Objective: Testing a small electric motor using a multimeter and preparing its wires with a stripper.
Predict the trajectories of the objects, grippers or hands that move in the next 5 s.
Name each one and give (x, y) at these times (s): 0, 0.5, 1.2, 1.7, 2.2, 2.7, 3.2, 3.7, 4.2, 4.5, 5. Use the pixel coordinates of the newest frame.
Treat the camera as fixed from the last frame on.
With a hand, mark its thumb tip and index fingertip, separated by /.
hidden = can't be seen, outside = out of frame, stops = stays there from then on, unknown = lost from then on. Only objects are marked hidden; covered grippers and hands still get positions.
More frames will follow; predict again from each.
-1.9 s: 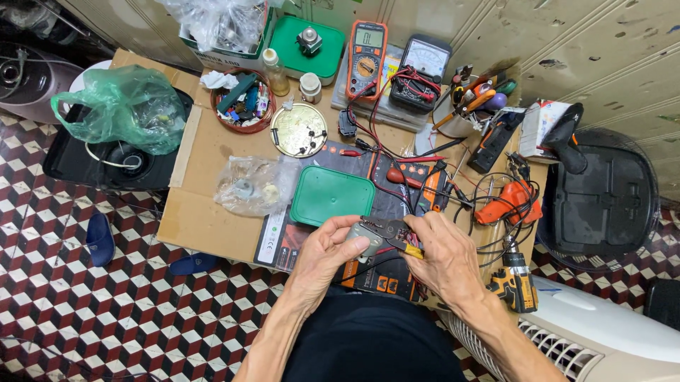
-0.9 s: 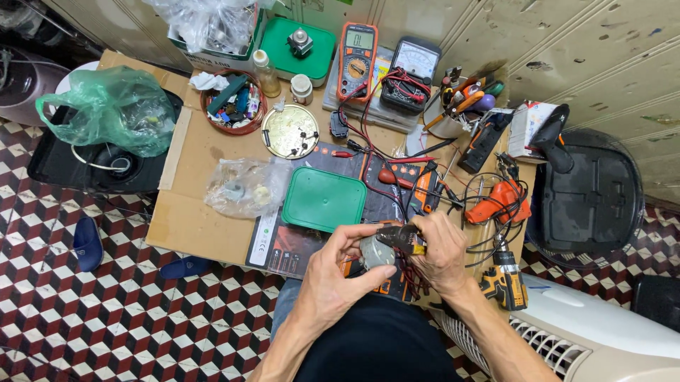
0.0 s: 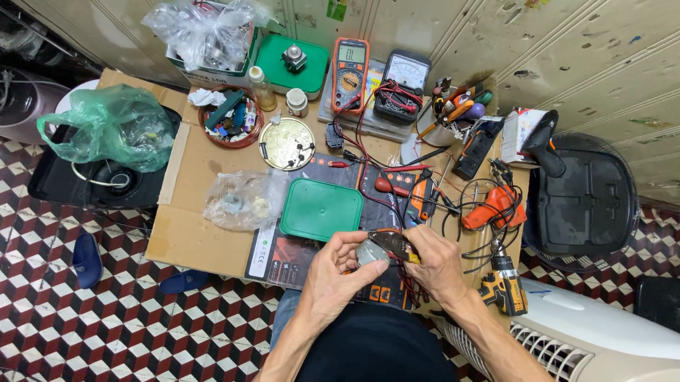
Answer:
small grey electric motor: (371, 255) (362, 248) (348, 257) (340, 252) (335, 256) (344, 253) (343, 252) (342, 250) (340, 253) (341, 253) (346, 254)
yellow-handled wire stripper: (399, 246) (399, 246) (448, 227) (435, 245) stops
left hand: (381, 267)/(368, 237) (369, 250)/(364, 234) (344, 257)/(348, 240) (316, 239)/(339, 232) (310, 236)/(339, 239) (323, 235)/(343, 235) (325, 230)/(343, 241) (336, 230)/(345, 235) (329, 226)/(344, 240) (332, 227)/(344, 240) (339, 234)/(347, 236)
right hand: (403, 253)/(406, 237) (402, 251)/(394, 236) (440, 231)/(448, 224) (372, 245)/(361, 231) (361, 257)/(358, 244) (367, 243)/(366, 251) (368, 254)/(366, 242) (373, 248)/(374, 231) (370, 264)/(360, 247) (364, 259)/(363, 250) (366, 258)/(367, 244)

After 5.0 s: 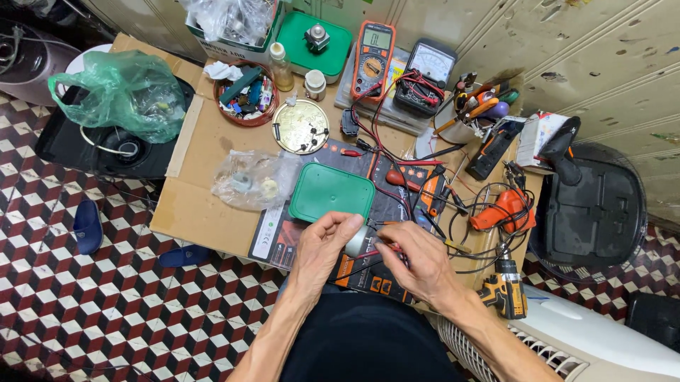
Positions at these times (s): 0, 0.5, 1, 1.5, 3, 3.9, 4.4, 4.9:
left hand: (355, 220)/(361, 223) (355, 220)/(360, 226) (356, 223)/(362, 225) (358, 222)/(363, 227) (329, 211)/(359, 214) (347, 220)/(360, 213) (352, 217)/(363, 217) (346, 213)/(362, 221)
right hand: (380, 247)/(383, 233) (379, 248)/(378, 240) (380, 251)/(383, 238) (384, 247)/(381, 243) (390, 230)/(387, 215) (387, 231)/(386, 228) (387, 237)/(395, 227) (384, 239)/(390, 229)

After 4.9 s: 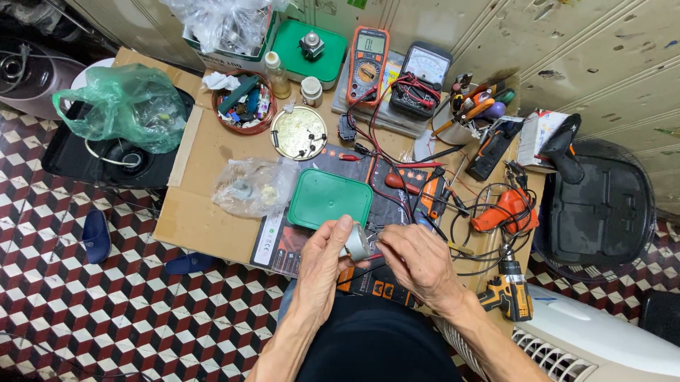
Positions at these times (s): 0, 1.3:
small grey electric motor: (357, 242) (343, 229)
left hand: (340, 221)/(357, 227) (319, 220)/(342, 212)

